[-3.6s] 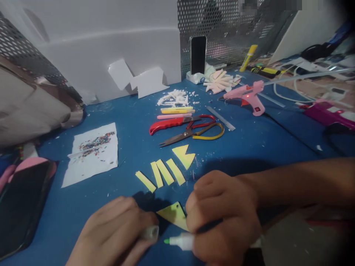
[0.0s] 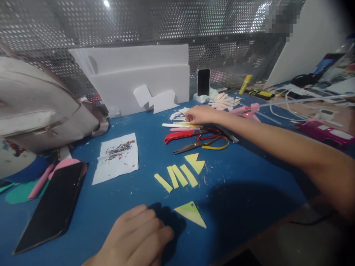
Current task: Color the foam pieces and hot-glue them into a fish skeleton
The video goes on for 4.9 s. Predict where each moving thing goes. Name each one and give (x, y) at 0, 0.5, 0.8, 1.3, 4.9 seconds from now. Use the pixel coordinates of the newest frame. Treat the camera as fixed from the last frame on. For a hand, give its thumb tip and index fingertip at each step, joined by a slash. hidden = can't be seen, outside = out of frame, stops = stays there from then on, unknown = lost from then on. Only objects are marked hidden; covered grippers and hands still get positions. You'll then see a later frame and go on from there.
bright yellow marker: (184, 123) (184, 123) (184, 123) (184, 123) (211, 192)
pale yellow marker: hidden (183, 119) (185, 119) (184, 116) (191, 122)
left hand: (158, 246)/(170, 238) (162, 237)/(173, 237) (163, 242)/(173, 240) (167, 241)/(176, 237) unknown
right hand: (189, 125)/(188, 120) (190, 123)/(189, 118) (191, 123)/(190, 118) (190, 124)/(188, 119) (202, 205)/(206, 196)

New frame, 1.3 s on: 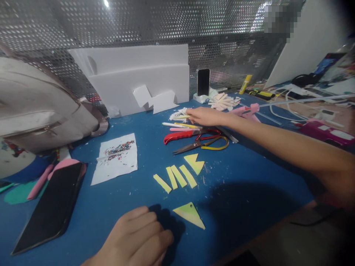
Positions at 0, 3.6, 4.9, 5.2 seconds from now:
bright yellow marker: (188, 126) (209, 194) (223, 191) (226, 188)
pale yellow marker: (184, 116) (191, 123) stops
right hand: (189, 124)/(188, 119) (201, 206)/(205, 197) (211, 202)/(200, 192) (216, 193)/(200, 186)

